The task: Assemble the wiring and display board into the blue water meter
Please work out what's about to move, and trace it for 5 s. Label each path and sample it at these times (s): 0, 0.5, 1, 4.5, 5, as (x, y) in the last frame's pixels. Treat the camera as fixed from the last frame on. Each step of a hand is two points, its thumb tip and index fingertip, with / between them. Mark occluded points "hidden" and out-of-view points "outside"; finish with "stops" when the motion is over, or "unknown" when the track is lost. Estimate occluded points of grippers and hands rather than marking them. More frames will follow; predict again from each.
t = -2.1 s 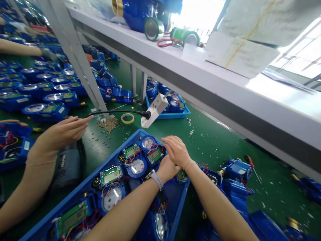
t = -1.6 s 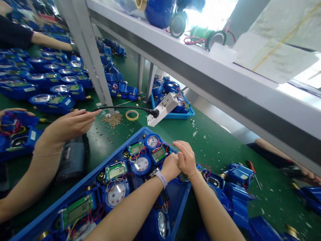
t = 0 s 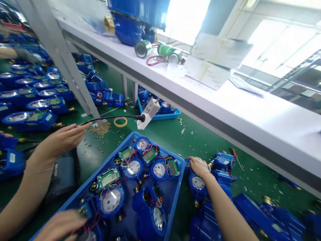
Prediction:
blue plastic tray of water meters: (128, 191) (126, 194) (145, 179) (191, 155) (191, 155)
right hand: (186, 157)/(188, 158) (190, 175)/(192, 175) (198, 183)/(200, 180) outside unknown

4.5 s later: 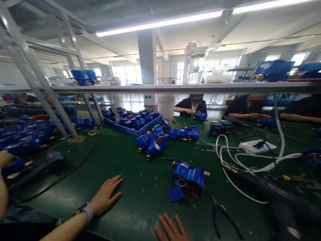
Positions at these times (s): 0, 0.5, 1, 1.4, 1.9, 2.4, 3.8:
display board in blue housing: (175, 194) (175, 194) (175, 194) (177, 191) (174, 199) (173, 204) (185, 212)
blue-handled cutting pliers: (221, 214) (221, 214) (221, 214) (221, 214) (221, 214) (219, 213) (213, 207)
left hand: (119, 193)/(122, 179) (118, 189)/(119, 178) (138, 191)/(137, 177) (182, 203)/(176, 179) (172, 186)/(177, 194) (171, 191)/(180, 200) (180, 195)/(180, 202)
right hand: outside/(154, 228) outside/(156, 226) outside/(155, 224) outside/(161, 220) (184, 217)/(182, 224) (219, 216)/(220, 209) (182, 219)/(191, 201)

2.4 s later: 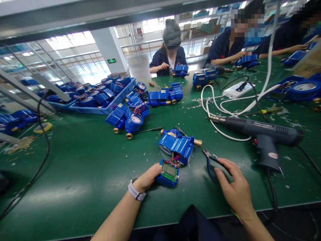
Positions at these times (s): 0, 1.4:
display board in blue housing: (169, 175) (182, 176)
left hand: (164, 166)/(176, 168) (175, 164)/(176, 168)
right hand: (216, 169)/(216, 162) (181, 184)/(187, 165)

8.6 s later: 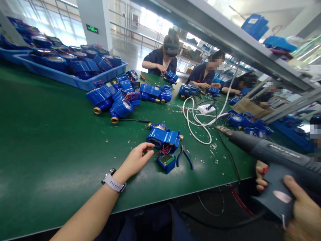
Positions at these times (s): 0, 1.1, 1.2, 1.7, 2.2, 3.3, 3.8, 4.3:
dark gray heat gun: (276, 161) (230, 148) stops
left hand: (154, 151)/(155, 147) (159, 152)/(160, 152) (159, 152)/(160, 153) (159, 155)/(159, 157) (156, 149)/(155, 154) (163, 150)/(159, 155) (157, 146)/(154, 151) (162, 155)/(158, 159)
right hand: (280, 178)/(270, 170) (205, 147)/(208, 144) (199, 140)/(200, 139) (164, 154)/(159, 150) (166, 156)/(164, 158) (162, 158)/(163, 158) (167, 163)/(170, 155) (165, 169)/(175, 153)

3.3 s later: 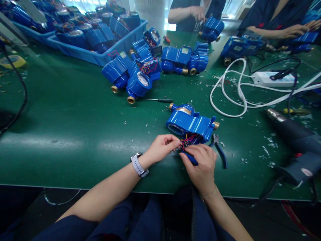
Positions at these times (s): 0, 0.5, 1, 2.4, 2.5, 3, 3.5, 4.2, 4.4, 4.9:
display board in blue housing: (190, 154) (188, 153) (187, 156) (199, 165) (198, 166) (195, 165) stops
left hand: (185, 143)/(179, 146) (177, 136)/(174, 141) (183, 147)/(178, 151) (200, 149)/(196, 153) (209, 162)/(202, 159) (209, 150)/(202, 152) (205, 150)/(200, 149) (208, 155)/(202, 153) (208, 154)/(203, 153) (208, 149)/(202, 152)
right hand: (182, 152)/(184, 150) (189, 159)/(194, 150) (186, 164)/(202, 146) (205, 175)/(204, 159) (203, 175)/(203, 159) (201, 175)/(200, 159) stops

